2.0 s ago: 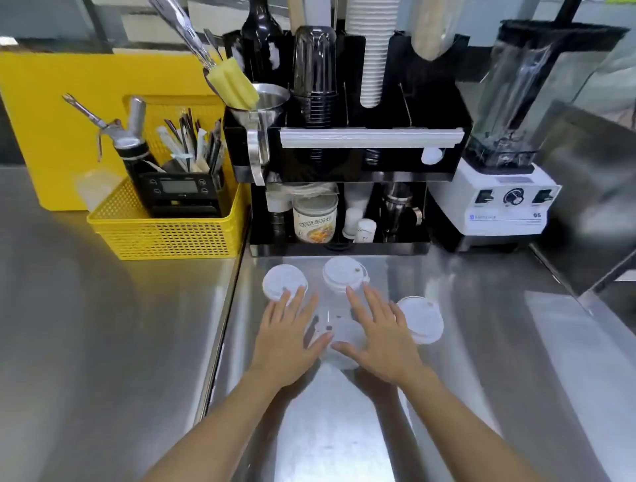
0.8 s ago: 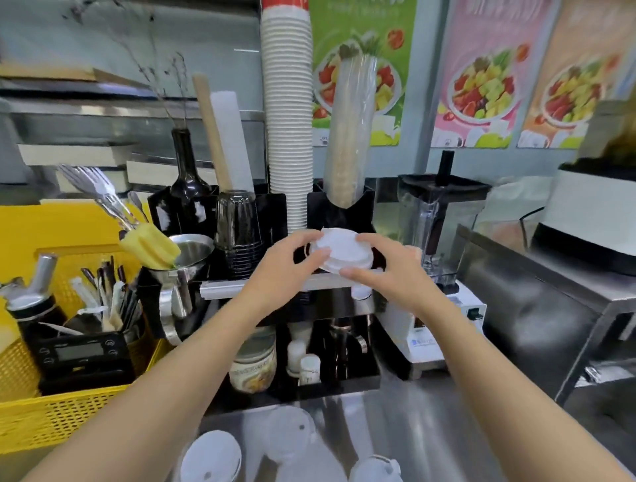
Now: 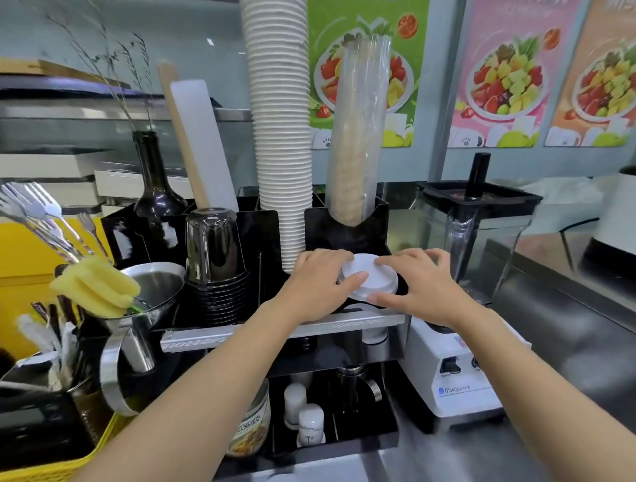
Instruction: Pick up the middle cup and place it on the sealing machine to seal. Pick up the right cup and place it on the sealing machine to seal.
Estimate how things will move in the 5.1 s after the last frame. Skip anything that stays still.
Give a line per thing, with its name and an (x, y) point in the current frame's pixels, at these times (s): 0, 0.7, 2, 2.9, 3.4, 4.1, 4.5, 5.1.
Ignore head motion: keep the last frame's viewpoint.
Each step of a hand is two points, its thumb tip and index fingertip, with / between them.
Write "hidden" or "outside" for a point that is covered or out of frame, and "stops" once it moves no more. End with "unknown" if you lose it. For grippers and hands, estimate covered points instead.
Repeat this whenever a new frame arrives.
white plastic cup lid: hidden hidden outside (393, 321) (370, 279) (363, 305) stops
left hand: (363, 268)/(355, 253) (370, 288)/(360, 263) outside (390, 352)/(379, 305) (362, 284)/(357, 266) (364, 307)/(357, 267) (298, 400)/(295, 344) outside/(173, 481)
right hand: (365, 292)/(372, 257) (371, 300)/(371, 265) outside (382, 359)/(391, 293) (365, 292)/(372, 265) (368, 304)/(375, 251) (340, 403)/(355, 326) outside

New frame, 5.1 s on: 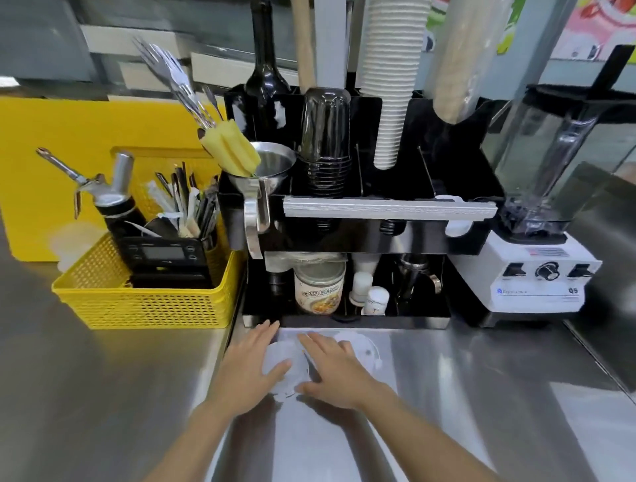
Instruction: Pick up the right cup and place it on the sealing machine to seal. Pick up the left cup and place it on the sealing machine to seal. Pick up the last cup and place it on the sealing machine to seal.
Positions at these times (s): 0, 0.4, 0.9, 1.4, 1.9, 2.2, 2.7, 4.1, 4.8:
white plastic cup lid: (286, 366) (281, 365) (317, 306) (444, 184) (473, 161) (465, 183) (466, 201) (466, 201) hidden
white plastic cup lid: (359, 351) (359, 351) (359, 351) (359, 351) (359, 351) (359, 351) (359, 351) (363, 336) (476, 176)
left hand: (297, 357)/(278, 315) (279, 381)/(270, 342) (314, 324)/(296, 284) (432, 201)/(418, 166) (459, 172)/(446, 150) (453, 182)/(445, 163) (445, 222)/(435, 184) (363, 361)/(364, 316) (481, 201)/(462, 156)
right hand: (295, 381)/(298, 328) (282, 387)/(288, 341) (316, 324)/(323, 278) (441, 206)/(452, 162) (470, 173)/(477, 144) (466, 176)/(469, 146) (465, 209)/(474, 163) (367, 357)/(365, 309) (484, 204)/(489, 150)

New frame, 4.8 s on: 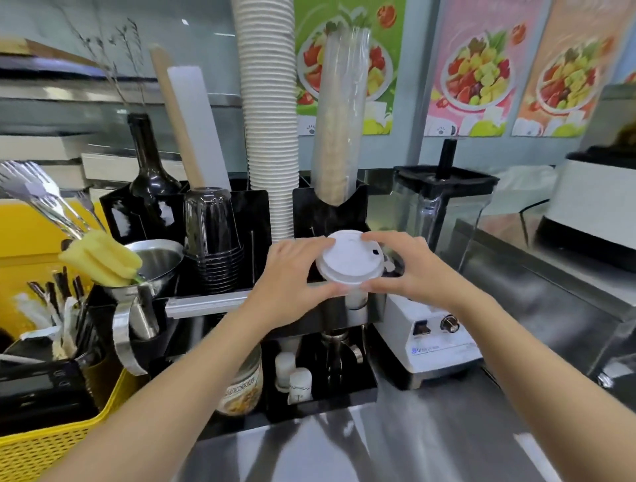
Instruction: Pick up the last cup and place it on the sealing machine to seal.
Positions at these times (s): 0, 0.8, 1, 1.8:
left hand: (353, 285)/(336, 240) (348, 268)/(337, 242) (350, 269)/(336, 243) (345, 269)/(339, 257)
right hand: (359, 285)/(357, 234) (352, 269)/(349, 237) (352, 271)/(350, 235) (348, 269)/(344, 255)

